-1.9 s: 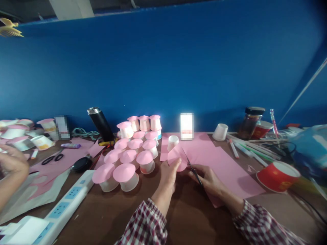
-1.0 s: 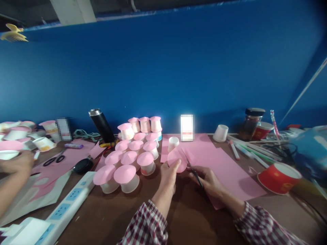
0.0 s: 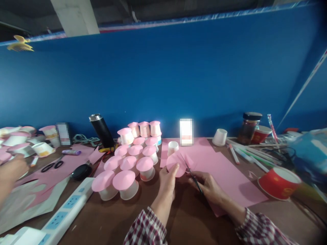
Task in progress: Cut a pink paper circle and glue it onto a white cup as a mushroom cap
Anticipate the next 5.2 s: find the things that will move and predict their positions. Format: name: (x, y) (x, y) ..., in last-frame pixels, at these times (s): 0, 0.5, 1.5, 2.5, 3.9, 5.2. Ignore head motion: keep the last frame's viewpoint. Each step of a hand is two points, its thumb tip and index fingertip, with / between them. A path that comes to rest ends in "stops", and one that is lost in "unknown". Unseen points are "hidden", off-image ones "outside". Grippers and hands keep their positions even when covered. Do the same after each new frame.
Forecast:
black-handled scissors: (190, 173) (191, 173) (190, 174) (191, 174) (194, 174) (201, 169)
pink paper circle: (176, 164) (175, 164) (175, 164) (175, 165) (179, 167) (189, 172)
left hand: (178, 163)/(179, 163) (178, 162)/(178, 162) (178, 162)/(177, 162) (179, 163)/(179, 163) (184, 165)/(182, 164) (193, 171)/(191, 170)
right hand: (189, 181)/(184, 175) (188, 180)/(184, 178) (187, 182)/(184, 181) (188, 182)/(183, 178) (189, 178)/(189, 181) (194, 173)/(193, 162)

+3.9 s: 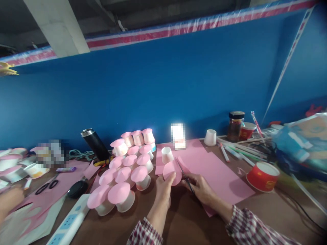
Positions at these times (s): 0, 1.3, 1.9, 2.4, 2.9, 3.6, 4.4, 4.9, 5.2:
black-handled scissors: (186, 178) (192, 173) (193, 172) (190, 172) (187, 174) (183, 177) stops
pink paper circle: (172, 173) (181, 177) (181, 173) (177, 174) (172, 169) stops
left hand: (176, 171)/(175, 169) (184, 176)/(182, 174) (189, 179)/(188, 175) (182, 175)/(183, 173) (174, 171)/(174, 172) (173, 171)/(172, 170) stops
right hand: (181, 183)/(182, 186) (185, 178)/(185, 166) (186, 178)/(187, 167) (185, 178)/(186, 166) (183, 179)/(184, 172) (180, 185)/(178, 177) (179, 186)/(178, 182) stops

